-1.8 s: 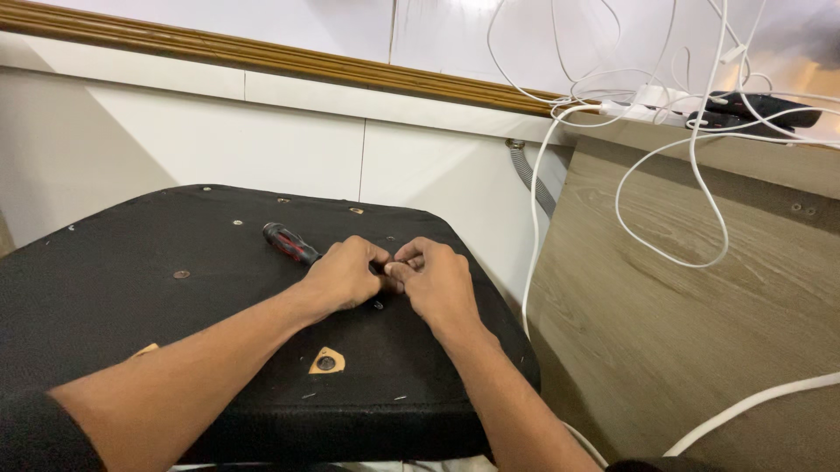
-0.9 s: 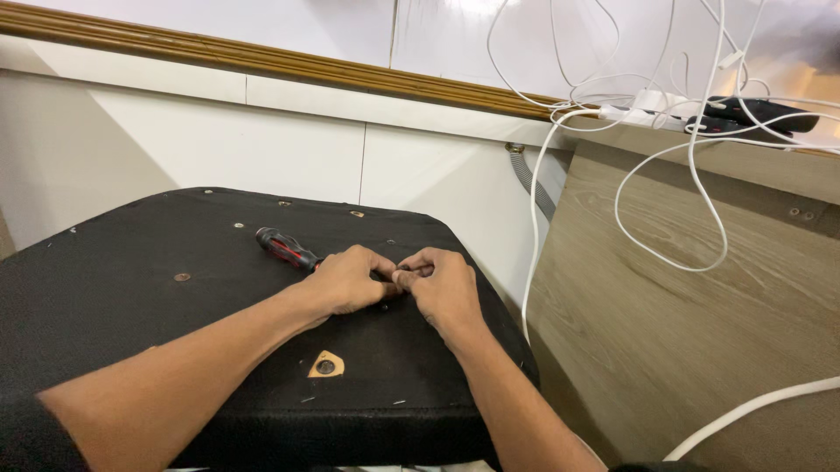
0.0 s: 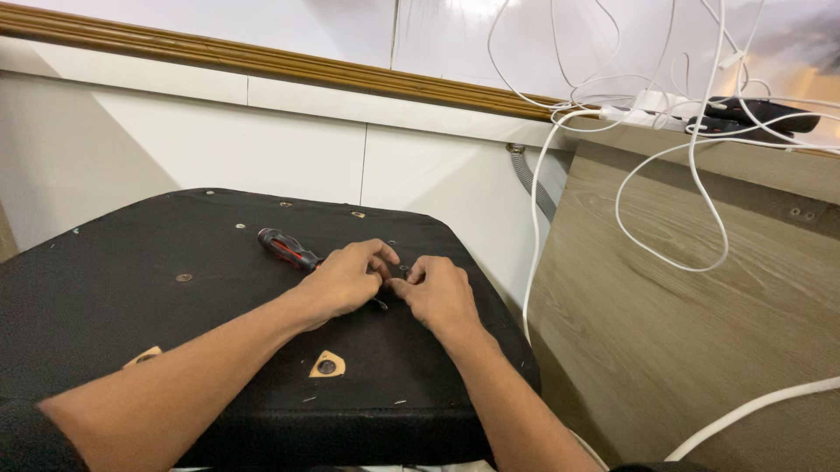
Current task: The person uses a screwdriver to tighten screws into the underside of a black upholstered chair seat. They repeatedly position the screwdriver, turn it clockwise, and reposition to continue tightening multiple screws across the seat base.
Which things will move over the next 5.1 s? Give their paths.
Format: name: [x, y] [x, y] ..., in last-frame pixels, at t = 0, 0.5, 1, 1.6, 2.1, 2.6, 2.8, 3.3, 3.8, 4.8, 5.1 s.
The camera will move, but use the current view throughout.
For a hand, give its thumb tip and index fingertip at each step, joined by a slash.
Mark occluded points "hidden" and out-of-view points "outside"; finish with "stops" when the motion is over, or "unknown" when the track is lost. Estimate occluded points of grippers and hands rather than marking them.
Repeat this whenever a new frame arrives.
small dark screw: [402, 273] [399, 273] [378, 271] [385, 269] [389, 270] [390, 269] [386, 271] stops
left hand: [369, 282]/[390, 264] [371, 279]/[386, 268] [350, 275]/[369, 264] [356, 278]/[371, 265] [356, 277]/[375, 270] [353, 275]/[377, 273] [356, 276]/[379, 268] [353, 275]/[370, 269] [344, 271]/[366, 257] [348, 273]/[364, 268] [353, 274]/[371, 263]
right hand: [392, 291]/[410, 296] [383, 291]/[406, 294] [364, 287]/[382, 283] [374, 286]/[395, 290] [375, 284]/[392, 288] [377, 284]/[388, 282] [375, 284]/[392, 286] [369, 287]/[393, 289] [364, 286]/[384, 285] stops

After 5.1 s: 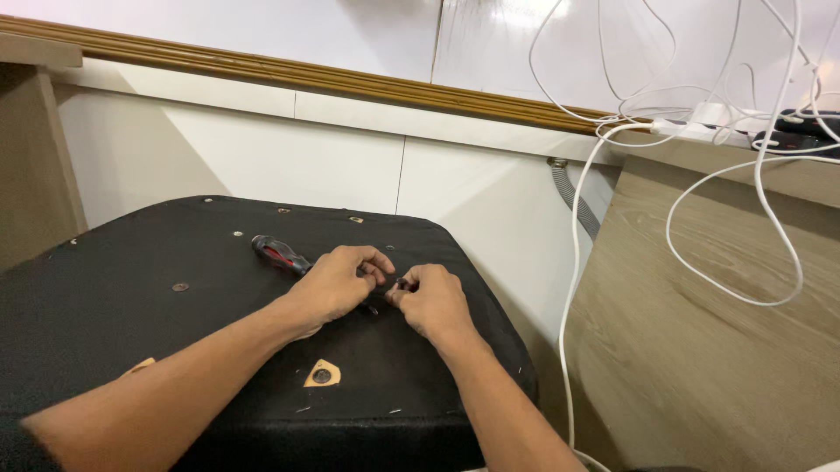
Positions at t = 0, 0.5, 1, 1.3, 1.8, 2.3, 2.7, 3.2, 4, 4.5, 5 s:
right hand: [384, 296]/[403, 300] [389, 301]/[411, 302] [395, 300]/[412, 305] [394, 300]/[411, 307] [390, 301]/[406, 303] [392, 304]/[420, 308] [388, 300]/[415, 301] [393, 301]/[407, 304] [391, 301]/[413, 305] [392, 298]/[401, 299] [391, 301]/[410, 305]

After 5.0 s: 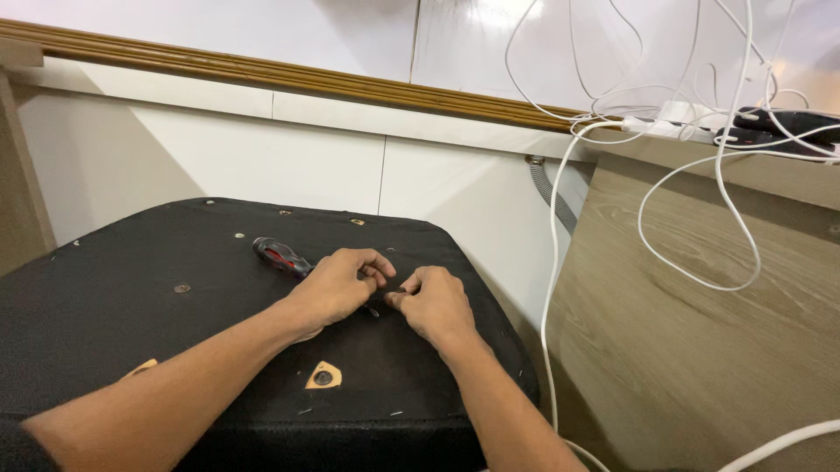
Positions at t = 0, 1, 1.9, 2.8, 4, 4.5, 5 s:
red and black screwdriver: [303, 269] [265, 241] [422, 200] [420, 203] [404, 203] [407, 204] [418, 205]
left hand: [371, 285]/[386, 280] [318, 220]/[329, 213] [389, 276]/[401, 270] [416, 286]/[404, 288] [403, 281]/[406, 282] [401, 281]/[411, 281] [416, 284]/[412, 285]
right hand: [384, 299]/[402, 302] [350, 286]/[351, 285] [416, 233]/[404, 227] [401, 239]/[410, 233] [398, 240]/[395, 240] stops

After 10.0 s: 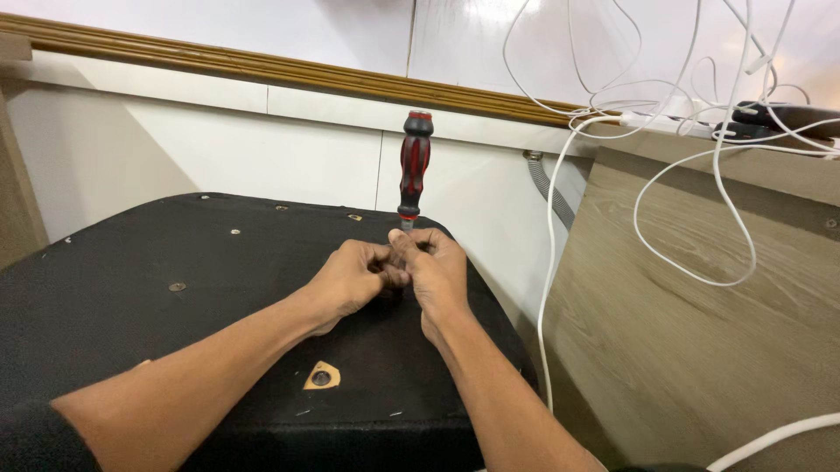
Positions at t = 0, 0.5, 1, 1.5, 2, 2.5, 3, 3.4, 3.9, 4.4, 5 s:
right hand: [396, 231]/[397, 239] [397, 229]/[401, 235] [393, 229]/[403, 238] [405, 209]/[411, 211] [406, 207]/[416, 206] [405, 204]/[408, 206] [409, 208]/[397, 208] [400, 209]/[397, 212] [408, 212]/[392, 217] [416, 207]/[401, 210] [399, 209]/[406, 209]

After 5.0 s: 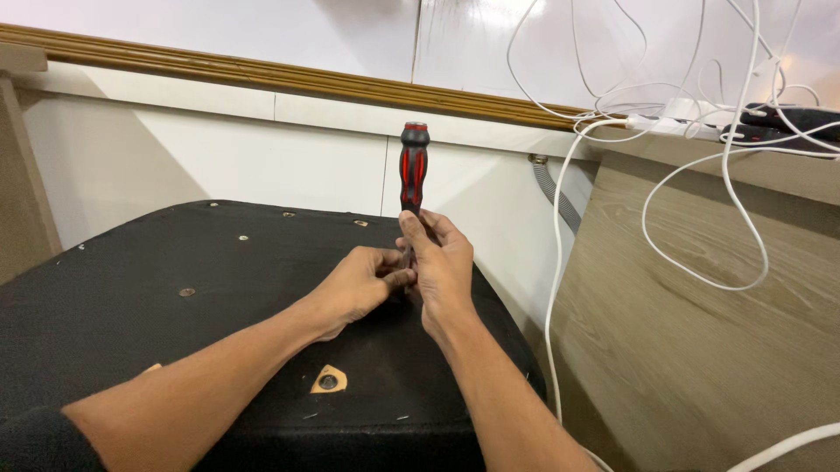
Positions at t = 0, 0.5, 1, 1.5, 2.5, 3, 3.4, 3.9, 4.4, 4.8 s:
red and black screwdriver: [411, 210] [408, 210] [409, 211] [412, 213] [413, 211] [403, 210] [423, 213] [371, 235] [363, 278] [394, 277]
black upholstered chair seat: [259, 315] [259, 315] [259, 315] [259, 315] [259, 315] [259, 315] [259, 315] [259, 315] [274, 310] [299, 313]
left hand: [411, 274]/[417, 282] [413, 272]/[416, 278] [410, 275]/[414, 280] [410, 274]/[418, 286] [408, 273]/[416, 285] [399, 271]/[407, 284] [382, 301]/[389, 298] [355, 297]/[361, 292] [353, 267]/[346, 278] [385, 269]/[380, 278]
right hand: [404, 214]/[410, 214] [401, 216]/[409, 215] [404, 217]/[402, 221] [422, 213]/[395, 215] [416, 211]/[398, 213] [405, 208]/[384, 216] [425, 214]/[402, 220] [373, 238]/[377, 251] [369, 289]/[386, 291] [395, 290]/[413, 292]

